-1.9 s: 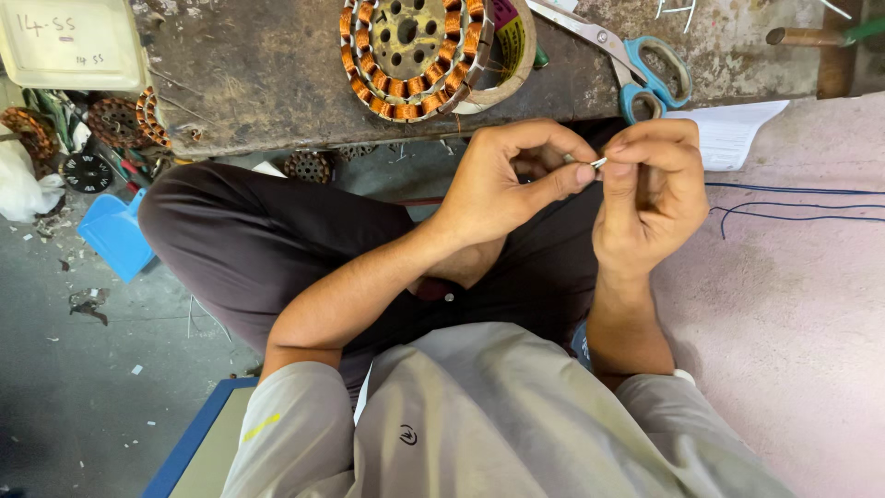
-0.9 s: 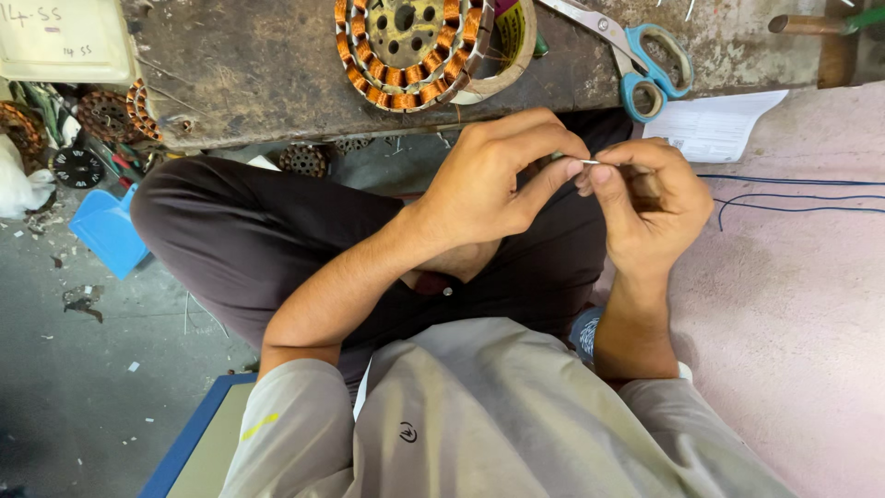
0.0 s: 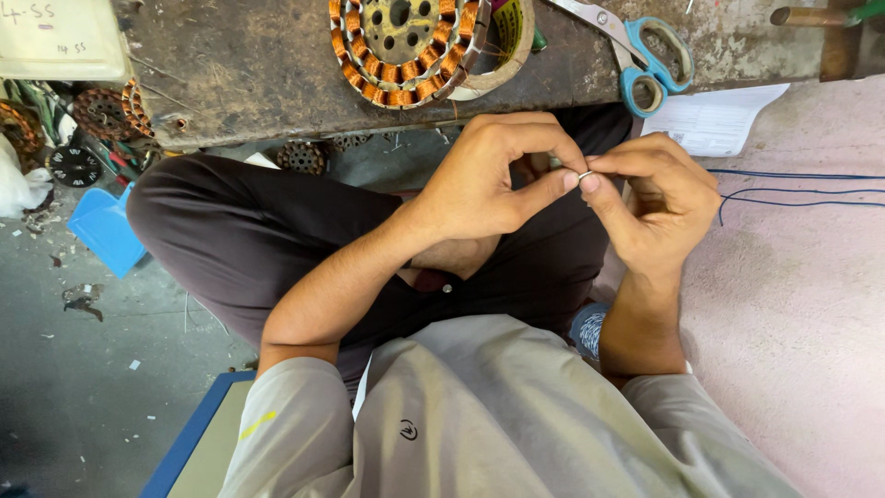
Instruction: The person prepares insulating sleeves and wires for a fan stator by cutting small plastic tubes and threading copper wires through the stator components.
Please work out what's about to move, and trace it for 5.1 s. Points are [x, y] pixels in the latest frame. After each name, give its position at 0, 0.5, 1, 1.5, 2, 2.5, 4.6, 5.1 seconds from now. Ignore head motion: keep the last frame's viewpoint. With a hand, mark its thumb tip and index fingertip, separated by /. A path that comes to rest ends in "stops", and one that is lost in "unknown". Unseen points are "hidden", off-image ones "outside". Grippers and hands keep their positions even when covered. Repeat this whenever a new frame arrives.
white insulating sleeve: [585, 174] [584, 169] [583, 179] [569, 140] [594, 146] [596, 146] hidden hidden
blue-handled scissors: [617, 33] [617, 33] [616, 29] [692, 156] [592, 190] [584, 195] [542, 181] [538, 181]
left hand: [573, 180]/[579, 172] [586, 184]/[580, 171] [558, 189]/[552, 182] [542, 147]/[530, 145] [576, 145]/[563, 149] [579, 139]/[569, 145] unknown
right hand: [584, 175]/[601, 157] [592, 170]/[602, 159] [649, 86]/[650, 43] [613, 238]/[619, 181] [543, 281]/[544, 233] [537, 271]/[549, 238] [518, 243]/[522, 221] [515, 246]/[519, 223]

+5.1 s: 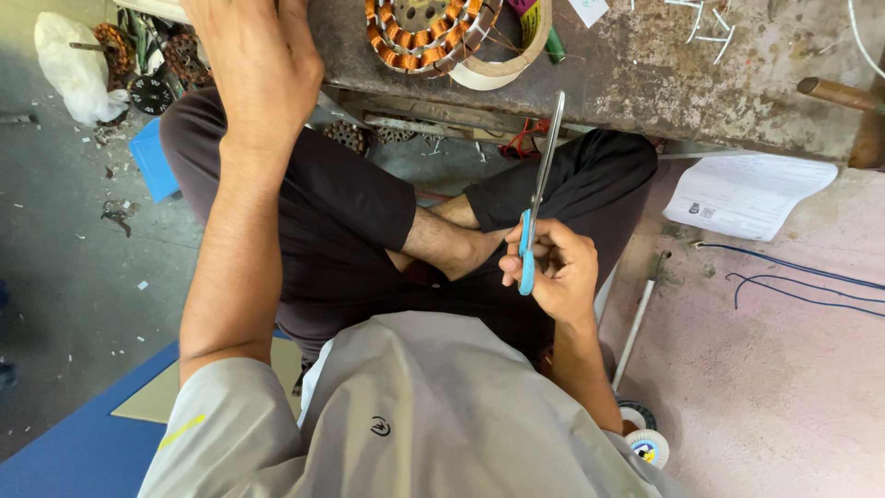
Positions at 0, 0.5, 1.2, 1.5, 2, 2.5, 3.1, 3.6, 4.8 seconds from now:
white insulating sleeve: hidden hidden hidden hidden hidden hidden [473, 196] [491, 224] [565, 76]
blue-handled scissors: [538, 196] [541, 205] [472, 211] [475, 208] [479, 214] [478, 220] [653, 129] [690, 38] [690, 38]
copper-wound fan stator: [431, 17] [431, 17] [431, 17] [431, 17] [431, 17] [431, 17] [431, 17] [431, 17] outside
right hand: [503, 256]/[512, 236] [500, 273]/[512, 239] [459, 287]/[472, 238] [463, 283]/[475, 239] [464, 288]/[476, 245] [468, 293]/[483, 253] [616, 182]/[654, 168] [604, 169]/[621, 126] [582, 83]/[596, 80]

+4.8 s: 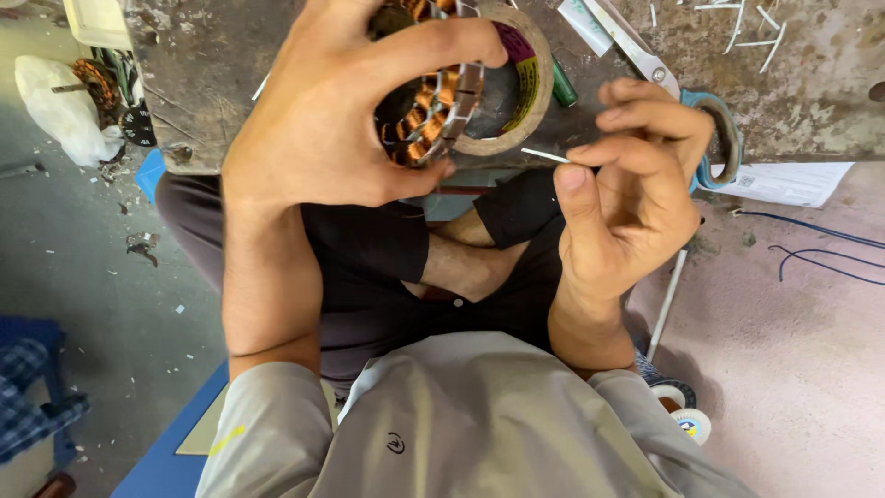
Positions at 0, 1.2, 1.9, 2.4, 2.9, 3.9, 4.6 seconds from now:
white insulating sleeve: [545, 155] [445, 95] [444, 93] [452, 89] [445, 90] hidden [410, 120]
copper-wound fan stator: [431, 86] [403, 76] [404, 70] [410, 75] [411, 68] [436, 106] [453, 90]
left hand: [435, 168]/[475, 56] [458, 152]/[395, 31] [456, 150]/[391, 32] [462, 146]/[403, 41] [475, 134]/[410, 33] [462, 157]/[440, 50] [472, 181]/[463, 53]
right hand: [563, 166]/[579, 153] [476, 114]/[491, 108] [468, 128]/[477, 107] [457, 127]/[476, 92] [446, 106]/[469, 89] [455, 124]/[494, 97] [479, 129]/[511, 99]

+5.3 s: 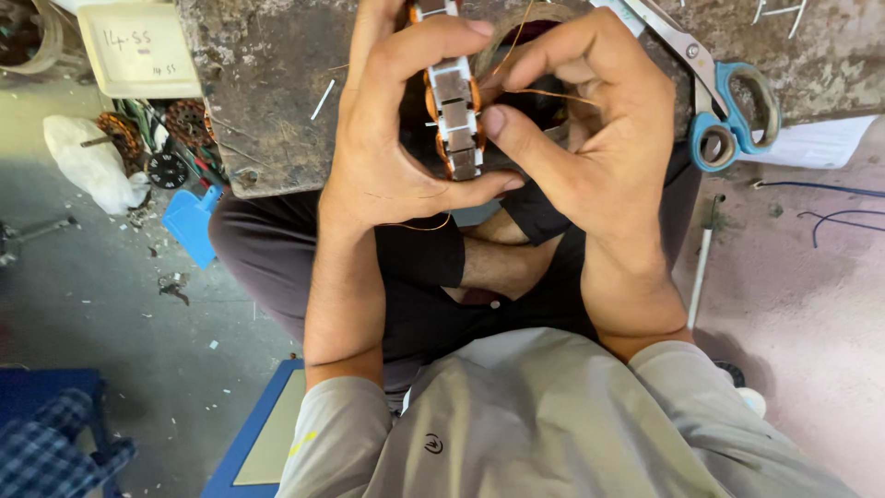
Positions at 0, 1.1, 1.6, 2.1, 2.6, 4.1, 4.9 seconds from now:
thin copper wire: [550, 93] [571, 101] [564, 142] [525, 191] [511, 192] [514, 196] [496, 192]
left hand: [519, 166]/[465, 45] [511, 175]/[458, 44] [495, 204]/[395, 20] [507, 257]/[525, 217] [505, 204]/[509, 197] [499, 193]/[522, 215] [498, 208]/[486, 188]
right hand: [486, 106]/[521, 83] [660, 81]/outside [662, 133]/[754, 62] [521, 188]/[600, 156] [516, 197]/[583, 167] [514, 214]/[526, 191] [499, 201]/[525, 180]

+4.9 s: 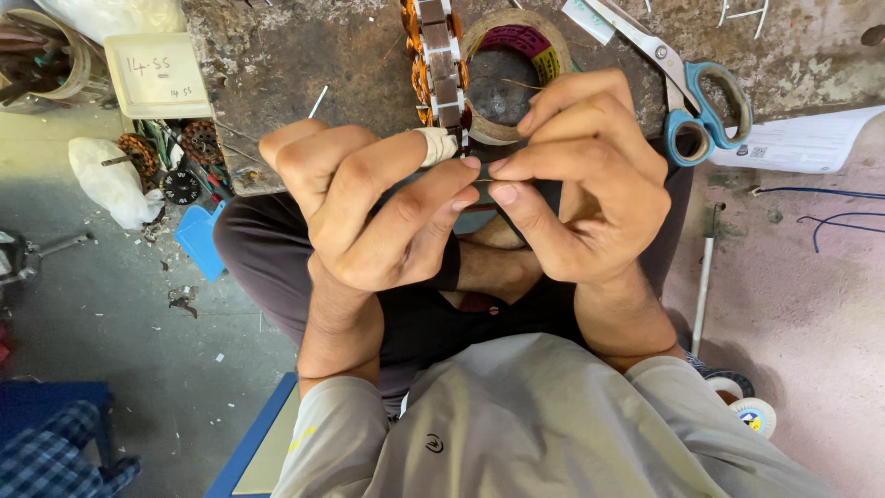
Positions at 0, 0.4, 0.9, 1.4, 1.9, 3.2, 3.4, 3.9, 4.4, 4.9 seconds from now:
thin copper wire: [484, 180] [475, 190] [470, 184] [464, 163] [485, 115] [536, 106] [532, 107] [521, 100] [548, 107] [526, 102]
left hand: [483, 190]/[469, 168] [481, 193]/[460, 173] [469, 180]/[445, 167] [430, 158]/[409, 154] [329, 118]/[361, 87] [422, 116]/[402, 101] [423, 118]/[403, 102] [418, 117]/[401, 101] [424, 127]/[404, 107] [421, 125]/[402, 104]
right hand: [483, 182]/[507, 161] [466, 181]/[480, 186] [470, 180]/[477, 185] [498, 153]/[512, 141] [495, 117]/[507, 104] [492, 106]/[508, 99] [492, 110]/[506, 106] [485, 100]/[497, 91] [494, 113]/[510, 82] [486, 114]/[501, 78]

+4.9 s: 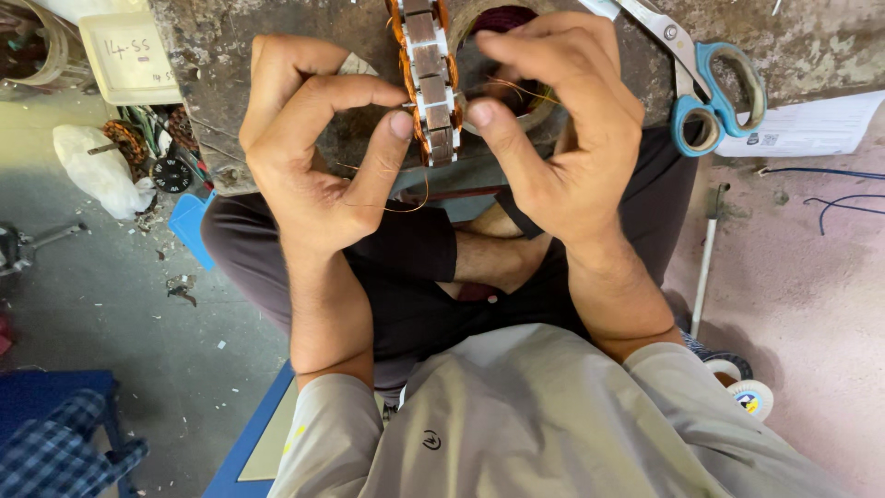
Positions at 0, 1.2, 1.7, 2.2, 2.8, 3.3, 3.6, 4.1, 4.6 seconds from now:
copper-wound fan stator: [427, 69] [427, 69] [435, 58] stops
thin copper wire: [523, 89] hidden hidden hidden hidden hidden hidden hidden [383, 96]
left hand: [410, 114]/[389, 92] [335, 103]/[311, 90] [401, 93]/[399, 88] [387, 103]/[402, 84] [410, 96]/[405, 80] [402, 98]/[399, 79] [402, 95]/[402, 82] [399, 96]/[400, 85] [364, 96]/[350, 99]
right hand: [480, 102]/[495, 62] [481, 144]/[517, 95] [441, 174]/[487, 95] [441, 154]/[483, 90] [443, 150]/[478, 86] [446, 149]/[473, 89] [446, 149]/[477, 92] [443, 151]/[469, 99] [443, 149]/[494, 64]

